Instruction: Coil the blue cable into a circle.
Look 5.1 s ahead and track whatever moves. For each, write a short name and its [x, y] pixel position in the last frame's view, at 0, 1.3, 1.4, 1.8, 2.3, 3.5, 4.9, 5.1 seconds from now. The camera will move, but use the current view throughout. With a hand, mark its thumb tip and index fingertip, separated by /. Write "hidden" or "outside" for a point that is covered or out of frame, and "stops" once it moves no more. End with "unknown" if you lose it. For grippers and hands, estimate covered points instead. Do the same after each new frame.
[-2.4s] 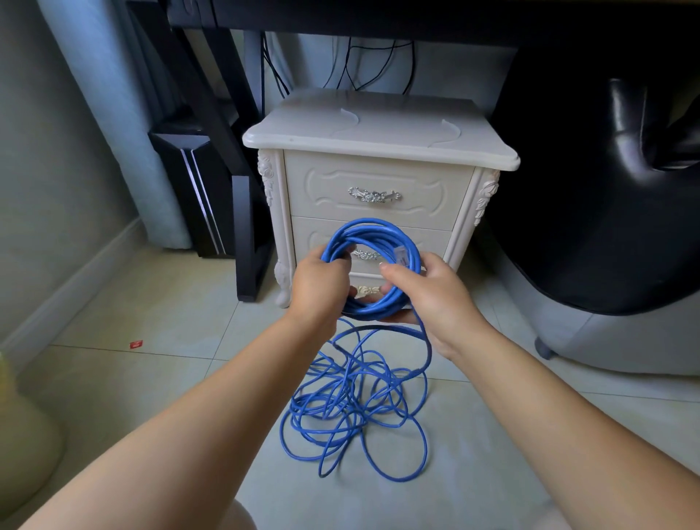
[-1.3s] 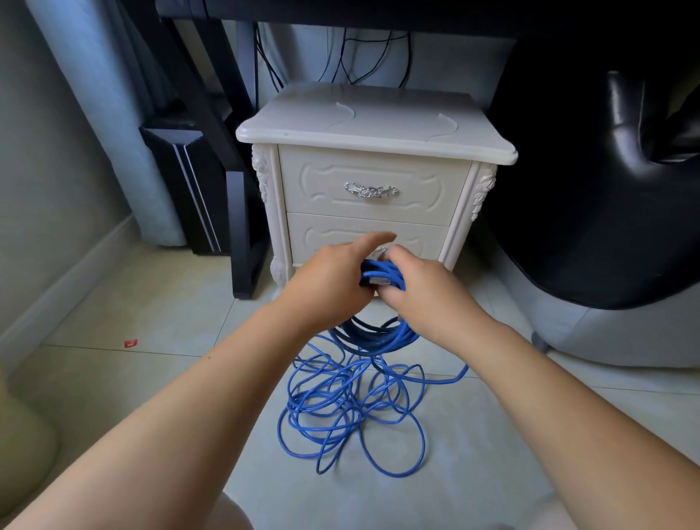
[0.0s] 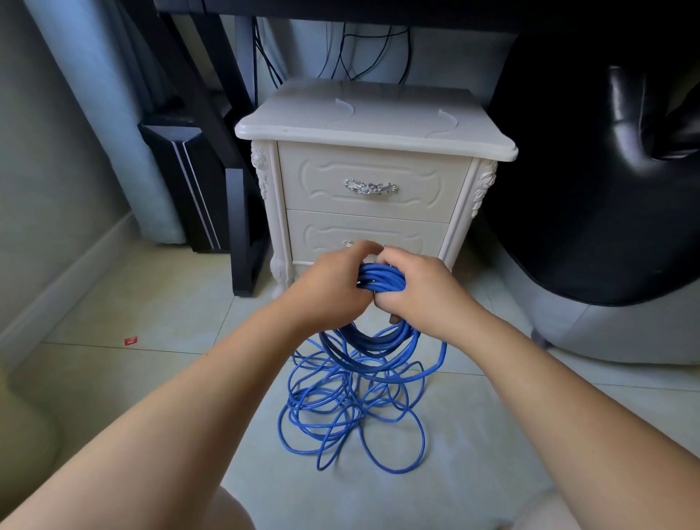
blue ethernet cable: [372, 341] [382, 339] [380, 341] [371, 316] [383, 315] [370, 303] [381, 334] [375, 313]
left hand: [363, 284]/[387, 249] [376, 282]/[383, 257] [374, 277]/[380, 262] [348, 242]/[353, 247] [379, 266]/[374, 266] [347, 231]/[348, 244] [398, 253]/[386, 255] [373, 226]/[366, 247]
right hand: [379, 294]/[376, 281] [397, 287]/[372, 272] [392, 285]/[372, 271] [375, 277]/[381, 268] [407, 274]/[409, 265] [376, 253]/[384, 239] [393, 268]/[398, 227] [383, 270]/[397, 243]

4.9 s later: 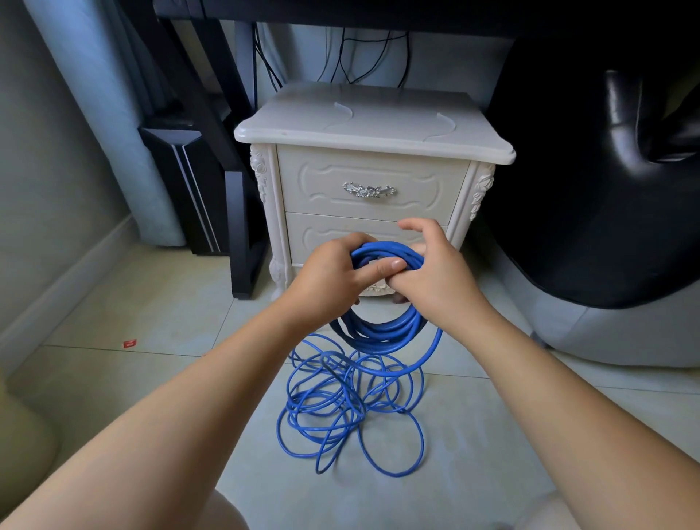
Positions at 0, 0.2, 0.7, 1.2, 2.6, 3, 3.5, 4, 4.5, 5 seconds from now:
blue ethernet cable: [378, 337] [373, 316] [380, 315] [374, 344] [387, 316] [377, 329] [368, 313] [375, 310] [371, 342] [366, 344]
left hand: [395, 256]/[384, 258] [370, 229]/[363, 250] [363, 234]/[366, 264] [374, 279]/[382, 244] [384, 267]/[370, 222] [369, 269]/[370, 270] [347, 242]/[352, 243] [360, 254]/[358, 256] [373, 291]/[392, 240] [355, 271]/[375, 266]
right hand: [390, 271]/[396, 230] [380, 273]/[395, 246] [402, 263]/[405, 239] [391, 282]/[366, 249] [414, 268]/[409, 260] [388, 277]/[382, 263] [369, 283]/[383, 261] [381, 279]/[395, 269] [387, 288]/[385, 279] [357, 299]/[371, 259]

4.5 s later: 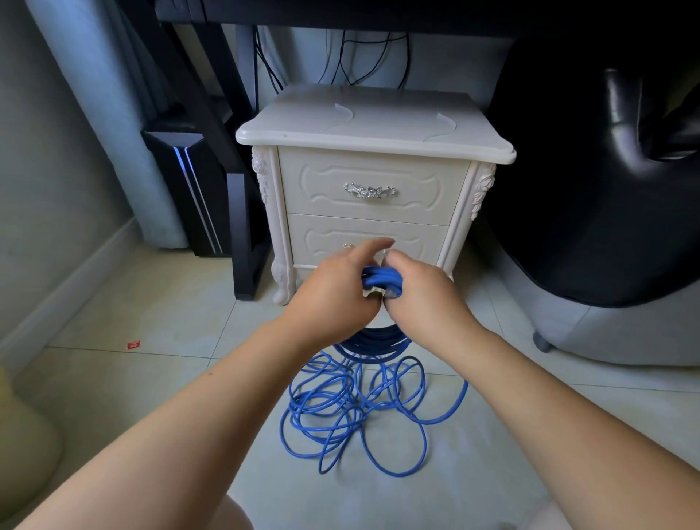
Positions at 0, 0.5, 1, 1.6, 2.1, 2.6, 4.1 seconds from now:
blue ethernet cable: [373, 342] [368, 344] [374, 332] [379, 342] [369, 313] [382, 313] [370, 304]
left hand: [374, 291]/[393, 240] [357, 271]/[376, 266] [357, 270]/[354, 266] [377, 294]/[388, 235] [351, 247]/[357, 245] [376, 256]/[371, 264] [348, 243]/[344, 252]
right hand: [388, 287]/[386, 279] [358, 299]/[372, 259] [383, 291]/[385, 269] [393, 289]/[375, 276] [380, 271]/[388, 262] [407, 277]/[406, 267] [365, 278]/[377, 276]

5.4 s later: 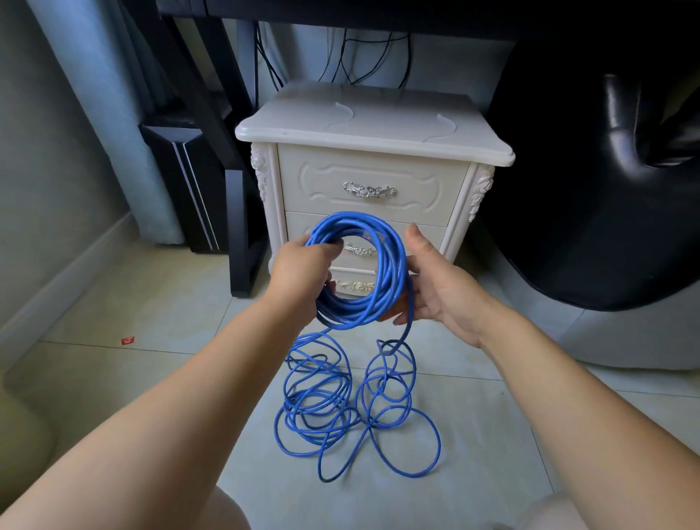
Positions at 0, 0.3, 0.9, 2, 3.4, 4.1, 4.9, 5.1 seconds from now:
blue ethernet cable: [355, 313] [350, 304] [381, 317] [360, 302] [375, 328] [388, 308] [378, 340] [378, 327]
left hand: [340, 246]/[334, 251] [324, 241]/[325, 249] [376, 273]/[365, 243] [337, 241]/[337, 239] [371, 258]/[359, 260] [385, 247]/[383, 253] [392, 251]/[378, 271] [380, 231]/[367, 261]
right hand: [400, 225]/[369, 270] [365, 261]/[364, 259] [411, 279]/[409, 268] [365, 277]/[370, 279] [391, 269]/[404, 276] [405, 257]/[418, 257] [388, 275]/[387, 261] [393, 245]/[380, 258]

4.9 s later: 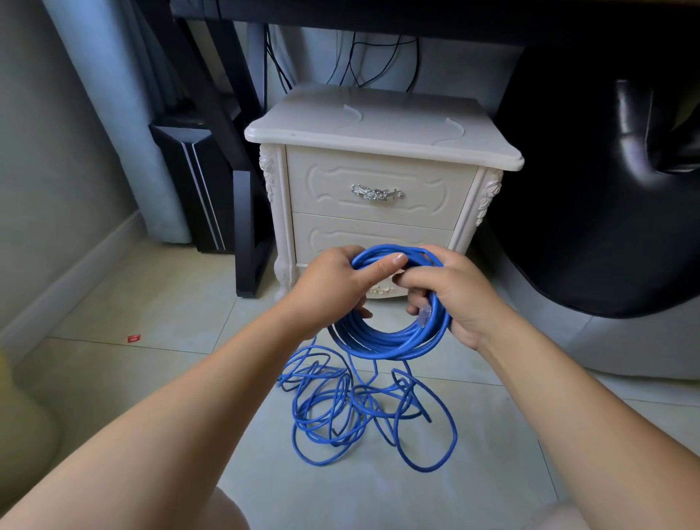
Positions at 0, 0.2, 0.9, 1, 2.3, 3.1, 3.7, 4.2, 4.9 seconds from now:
blue ethernet cable: [385, 343] [385, 330] [394, 314] [395, 315] [414, 290] [446, 277] [440, 278] [445, 276] [454, 269]
left hand: [401, 254]/[386, 273] [389, 234]/[375, 264] [376, 226]/[385, 255] [384, 233]/[386, 246] [398, 252]/[407, 256] [364, 282]/[383, 279] [376, 244]/[381, 239] [388, 260]/[396, 244] [380, 246]/[384, 230]
right hand: [396, 278]/[395, 264] [402, 248]/[388, 261] [415, 275]/[417, 256] [417, 276]/[417, 258] [433, 241]/[449, 241] [485, 254]/[505, 242] [481, 252]/[496, 243] [486, 245]/[499, 236] [499, 240]/[515, 231]

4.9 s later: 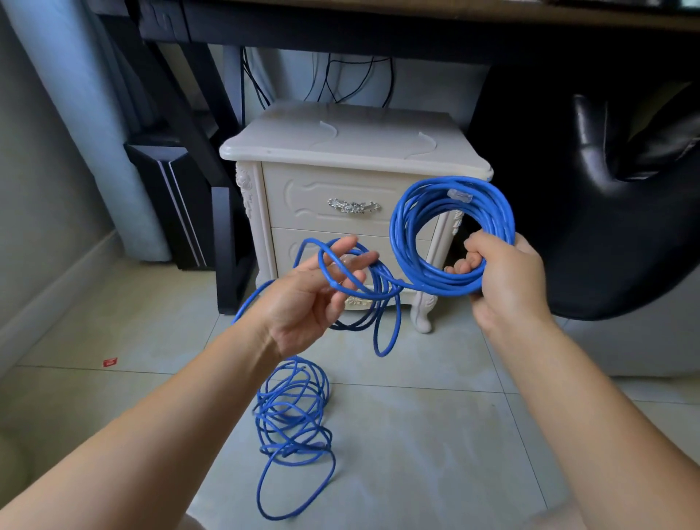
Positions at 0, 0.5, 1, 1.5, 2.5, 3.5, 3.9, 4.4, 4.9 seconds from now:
blue ethernet cable: [424, 281] [386, 311] [347, 342] [337, 343] [352, 315] [330, 318] [344, 347] [350, 358] [342, 326]
left hand: [351, 261]/[355, 245] [379, 283]/[378, 277] [344, 271]/[335, 291] [335, 303]/[336, 314] [320, 277]/[321, 269] [291, 261]/[290, 256] [335, 282]/[332, 274] [348, 304]/[373, 252] [323, 253]/[326, 255]
right hand: [467, 251]/[481, 242] [430, 260]/[427, 255] [369, 283]/[395, 256] [339, 311]/[345, 298] [408, 305]/[404, 308] [291, 336]/[367, 229] [358, 295]/[358, 284] [354, 303]/[349, 281] [343, 299]/[362, 289]

